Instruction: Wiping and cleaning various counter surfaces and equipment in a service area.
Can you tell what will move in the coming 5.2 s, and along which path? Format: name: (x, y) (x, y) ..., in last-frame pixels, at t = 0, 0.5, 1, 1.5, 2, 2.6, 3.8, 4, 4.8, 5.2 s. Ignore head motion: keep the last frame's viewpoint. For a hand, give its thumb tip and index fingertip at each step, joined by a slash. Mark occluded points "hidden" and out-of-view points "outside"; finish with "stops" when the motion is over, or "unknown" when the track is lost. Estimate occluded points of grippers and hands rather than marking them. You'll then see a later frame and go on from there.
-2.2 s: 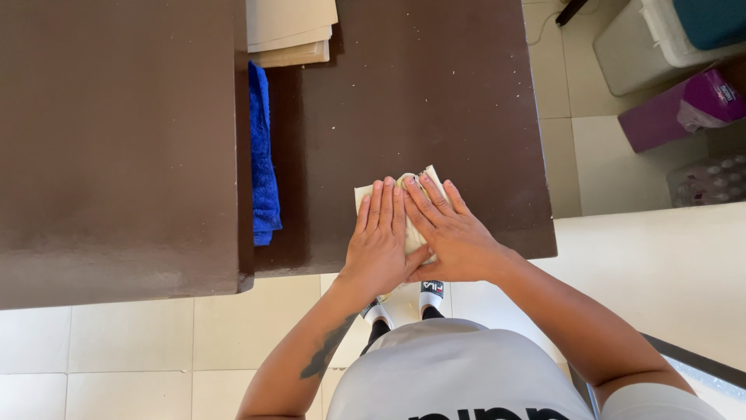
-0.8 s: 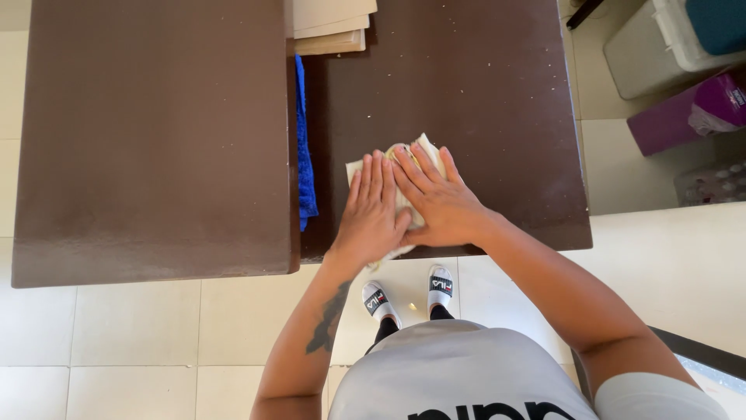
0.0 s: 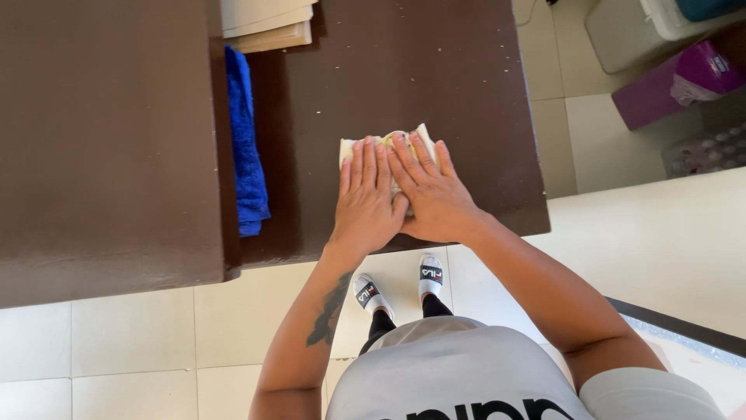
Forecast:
white cleaning cloth with yellow trim: (390, 181) (479, 188) (411, 220) (340, 208) (343, 225) (477, 211) (341, 186) (325, 167) (408, 173) (460, 172)
left hand: (400, 199)/(381, 151) (486, 206)/(477, 153) (422, 239)/(402, 188) (357, 228)/(325, 180) (362, 240)/(328, 197) (497, 253)/(469, 180) (375, 209)/(325, 160) (359, 186)/(308, 140) (438, 194)/(394, 140) (488, 197)/(452, 139)
right hand: (395, 225)/(391, 153) (480, 225)/(488, 158) (423, 256)/(411, 190) (362, 253)/(333, 178) (370, 262)/(338, 196) (485, 258)/(480, 184) (355, 250)/(332, 158) (338, 228)/(314, 137) (415, 231)/(405, 139) (458, 233)/(462, 140)

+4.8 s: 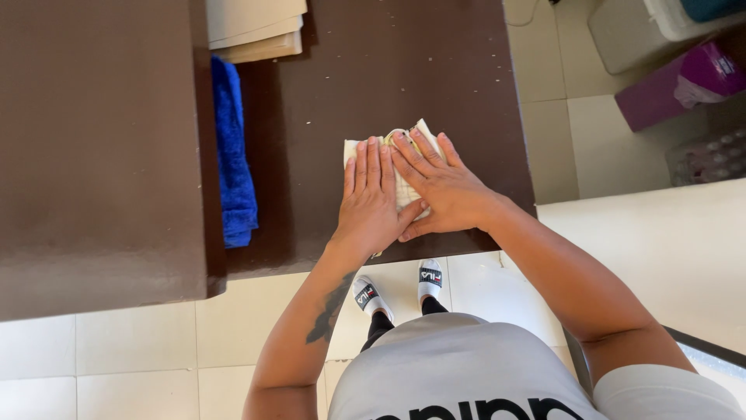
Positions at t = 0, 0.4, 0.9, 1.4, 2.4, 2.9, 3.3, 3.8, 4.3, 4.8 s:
white cleaning cloth with yellow trim: (396, 184) (449, 183) (458, 188) (372, 226) (448, 226) (395, 245) (251, 291) (259, 292) (410, 242) (459, 233)
left hand: (426, 205)/(384, 151) (477, 209)/(442, 150) (482, 212)/(450, 151) (395, 256)/(359, 198) (435, 238)/(443, 201) (381, 261)/(385, 230) (228, 294)/(231, 265) (247, 285)/(244, 261) (396, 252)/(404, 223) (448, 242)/(457, 214)
right hand: (403, 243)/(394, 150) (447, 245)/(451, 150) (447, 245)/(460, 153) (377, 287)/(370, 197) (448, 265)/(452, 206) (405, 267)/(393, 226) (272, 286)/(249, 259) (267, 281)/(249, 259) (419, 255)/(413, 223) (456, 250)/(463, 214)

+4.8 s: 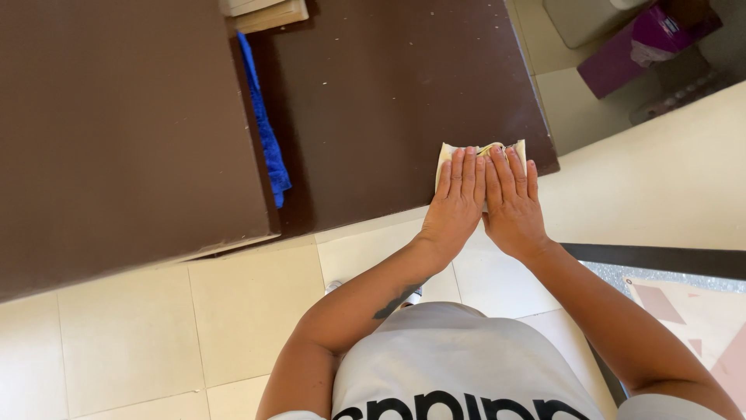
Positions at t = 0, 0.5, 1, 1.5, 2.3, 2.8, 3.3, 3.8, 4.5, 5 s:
white cleaning cloth with yellow trim: (483, 180) (352, 216) (290, 247) (351, 219) (359, 238) (164, 255) (69, 266) (201, 228) (211, 222) (59, 250)
left hand: (472, 190)/(481, 159) (341, 230)/(340, 198) (271, 249)/(268, 228) (340, 231)/(339, 199) (339, 252)/(342, 212) (159, 280)/(133, 233) (102, 295)/(23, 248) (189, 251)/(160, 200) (236, 268)/(168, 193) (103, 296)/(1, 221)
right hand: (478, 200)/(485, 160) (365, 226)/(349, 195) (305, 245)/(287, 227) (368, 226)/(347, 197) (383, 256)/(347, 206) (196, 256)/(144, 229) (119, 301)/(39, 240) (236, 263)/(188, 196) (223, 275)/(196, 187) (72, 311)/(40, 218)

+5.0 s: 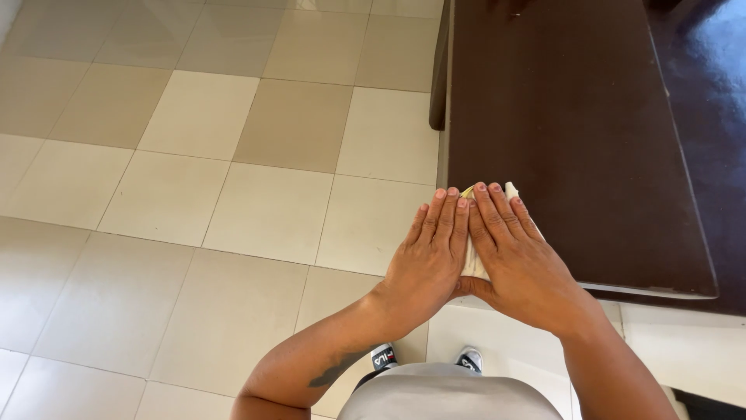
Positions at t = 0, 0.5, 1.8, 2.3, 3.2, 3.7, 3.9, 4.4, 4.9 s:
white cleaning cloth with yellow trim: (470, 236) (484, 233) (470, 224) (449, 211) (605, 211) (605, 219) (562, 216) (467, 173) (485, 153)
left hand: (453, 285)/(463, 200) (486, 300)/(481, 197) (478, 288)/(478, 190) (435, 278)/(463, 177) (595, 261)/(636, 178) (590, 268)/(639, 190) (539, 264)/(596, 191) (428, 210)/(502, 156) (457, 175)/(526, 141)
right hand: (449, 288)/(472, 206) (466, 291)/(485, 201) (443, 263)/(483, 181) (411, 247)/(468, 169) (583, 219)/(654, 175) (581, 223)/(660, 182) (532, 222)/(611, 183) (434, 180)/(510, 153) (465, 162)/(532, 131)

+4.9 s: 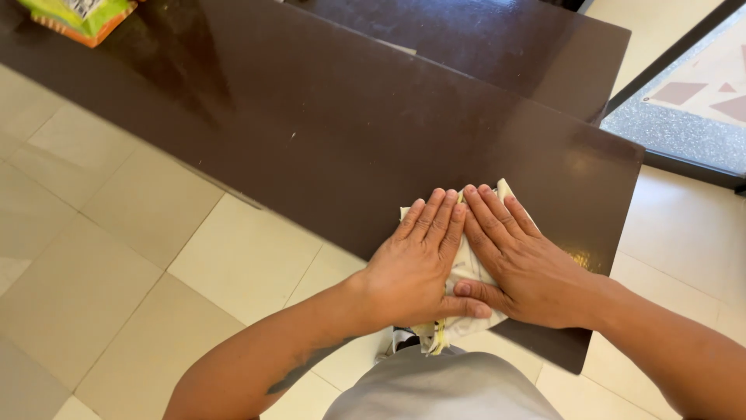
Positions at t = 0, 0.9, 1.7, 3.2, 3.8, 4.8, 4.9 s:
white cleaning cloth with yellow trim: (462, 261) (469, 161) (278, 179) (339, 84) (268, 167) (271, 42) (268, 45)
left hand: (484, 309)/(455, 209) (476, 196)/(472, 120) (282, 226)/(286, 139) (333, 115)/(361, 54) (255, 215)/(285, 129) (265, 65)/(287, 12) (264, 67)/(283, 14)
right hand: (462, 286)/(462, 207) (468, 175)/(485, 115) (269, 199)/(294, 136) (325, 89)/(366, 54) (254, 185)/(295, 133) (264, 48)/(293, 12) (262, 48)/(289, 13)

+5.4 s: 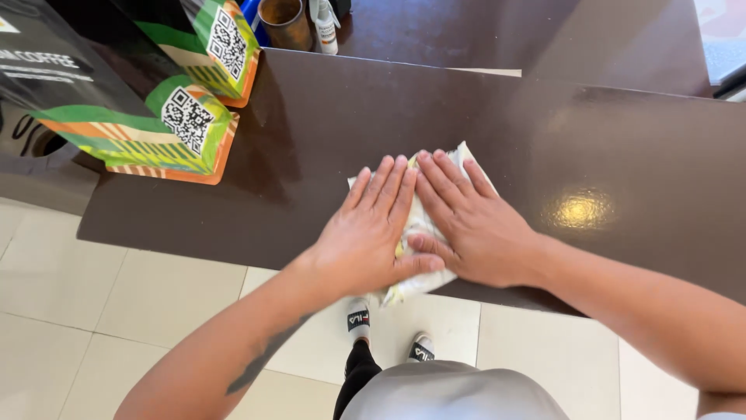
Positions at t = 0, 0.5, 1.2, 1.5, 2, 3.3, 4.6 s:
white cleaning cloth with yellow trim: (414, 222) (365, 189) (349, 125) (366, 204) (358, 248) (440, 205) (305, 235)
left hand: (436, 270)/(407, 176) (387, 229)/(357, 142) (377, 149)/(341, 88) (391, 245)/(356, 164) (329, 247)/(334, 198) (478, 300)/(459, 199) (294, 280)/(294, 233)
right hand: (412, 245)/(417, 174) (367, 207)/(367, 138) (353, 131)/(347, 80) (369, 222)/(365, 159) (366, 267)/(333, 235) (437, 242)/(421, 182) (307, 275)/(283, 221)

